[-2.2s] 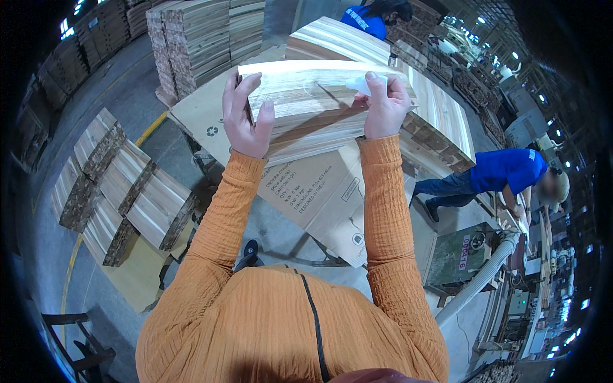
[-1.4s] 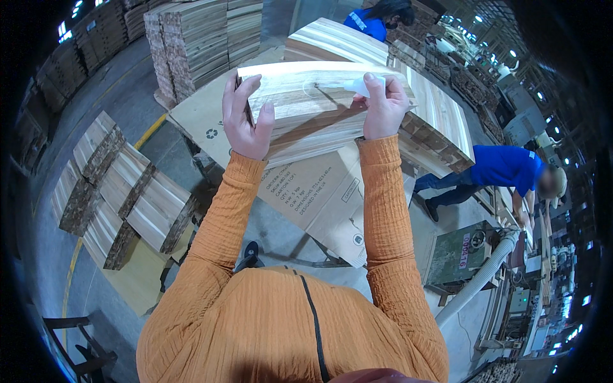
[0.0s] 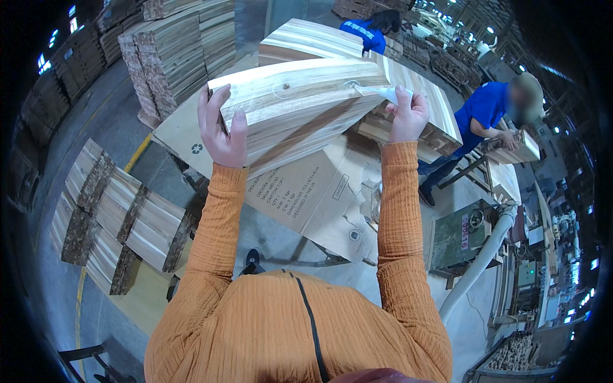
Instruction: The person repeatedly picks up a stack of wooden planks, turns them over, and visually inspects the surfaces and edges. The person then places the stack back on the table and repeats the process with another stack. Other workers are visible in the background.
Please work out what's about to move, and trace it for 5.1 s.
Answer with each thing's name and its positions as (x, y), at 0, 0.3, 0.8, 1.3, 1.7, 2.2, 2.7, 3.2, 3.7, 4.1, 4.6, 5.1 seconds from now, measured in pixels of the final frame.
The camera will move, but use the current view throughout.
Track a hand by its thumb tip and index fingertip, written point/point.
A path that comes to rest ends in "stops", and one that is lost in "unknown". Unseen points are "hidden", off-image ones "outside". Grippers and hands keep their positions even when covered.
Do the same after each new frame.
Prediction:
stack of striped wooden planks: (292, 107) (291, 108) (291, 108) (293, 105) (283, 106) (298, 105) (295, 106) (315, 139) (328, 195) (335, 208) (389, 157) (402, 119)
small white glue bottle: (393, 94) (392, 94) (394, 96) (411, 143) (405, 236) (376, 243) stops
left hand: (239, 112)/(228, 89) (240, 112)/(229, 90) (240, 113)/(229, 90) (236, 105)/(226, 84) (212, 81)/(210, 65) (221, 94)/(211, 71) (251, 138)/(206, 84) (256, 181)/(221, 117) (259, 152)/(262, 160) (247, 188)/(255, 165) (302, 170)/(308, 118) (364, 107)/(360, 93)
right hand: (402, 86)/(399, 92) (402, 85)/(399, 92) (403, 87)/(401, 94) (416, 146)/(409, 144) (400, 237)/(401, 237) (374, 247)/(383, 243) (336, 193)/(348, 178) (307, 155)/(319, 147) (322, 242)/(326, 239) (342, 285)/(338, 284) (406, 213)/(397, 210) (440, 158)/(429, 156)

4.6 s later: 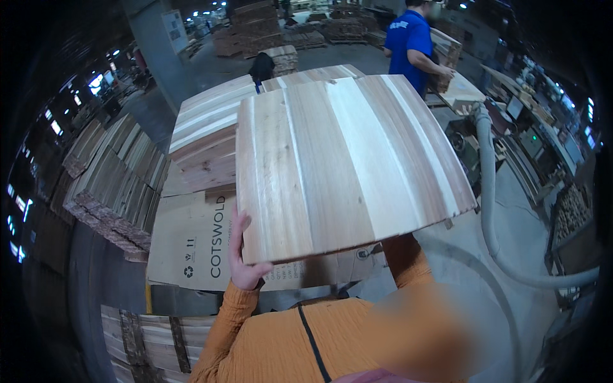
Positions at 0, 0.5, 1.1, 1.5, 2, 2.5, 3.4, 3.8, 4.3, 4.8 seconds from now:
stack of striped wooden planks: (345, 165) (333, 121) (327, 86) (325, 79) stops
stack of striped wooden planks: (209, 120) (209, 120) (209, 120) (209, 120) (209, 120) (196, 124) (196, 165) (182, 211) (223, 268) (266, 252)
left hand: (271, 267)/(245, 213) (285, 159)/(273, 149) (283, 104)/(272, 98) (273, 114)/(260, 109) (168, 166)/(172, 169) (171, 136)/(185, 139) (146, 201)/(160, 195) (140, 286)/(148, 269) (174, 352)/(180, 335) (176, 334)/(182, 309)
right hand: (393, 201)/(385, 202) (388, 130)/(379, 135) (381, 102)/(391, 86) (372, 113)/(378, 97) (255, 150)/(270, 131) (263, 127)/(279, 120) (257, 148)/(252, 155) (239, 198)/(234, 189) (278, 237)/(264, 231) (330, 201)/(308, 209)

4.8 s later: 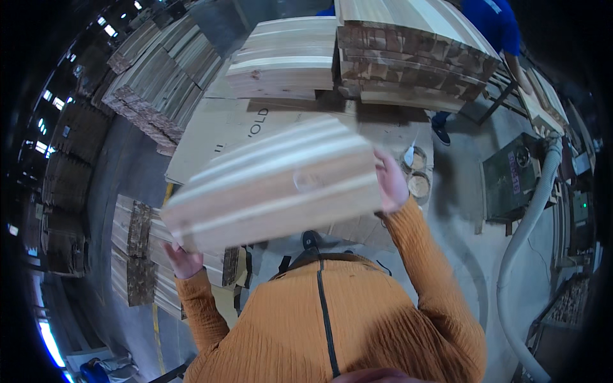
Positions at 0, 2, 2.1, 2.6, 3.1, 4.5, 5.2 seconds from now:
small white glue bottle: (410, 222) (410, 222) (410, 222) (410, 222) (410, 222) (410, 222) (431, 123)
stack of striped wooden planks: (276, 187) (233, 145) (236, 145) (245, 146) (243, 137) (267, 119) (242, 117)
left hand: (166, 242)/(181, 217) (210, 198)/(168, 170) (213, 199)/(170, 170) (213, 202)/(171, 172) (207, 196)/(168, 165) (168, 173)/(149, 143) (178, 165)/(153, 141)
right hand: (375, 151)/(348, 151) (318, 72)/(320, 65) (314, 75)/(319, 66) (320, 75)/(327, 57) (308, 71)/(321, 61) (434, 225)/(440, 216) (437, 127)/(433, 119)

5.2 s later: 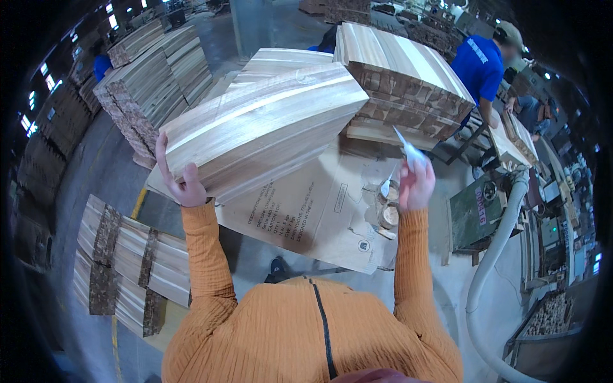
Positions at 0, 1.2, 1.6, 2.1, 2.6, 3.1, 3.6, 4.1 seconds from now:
small white glue bottle: (414, 156) (341, 64) stops
right hand: (417, 160)/(414, 154) (346, 49)/(345, 55) (343, 50)/(342, 56) (344, 49)/(344, 56) (345, 50)/(345, 57) stops

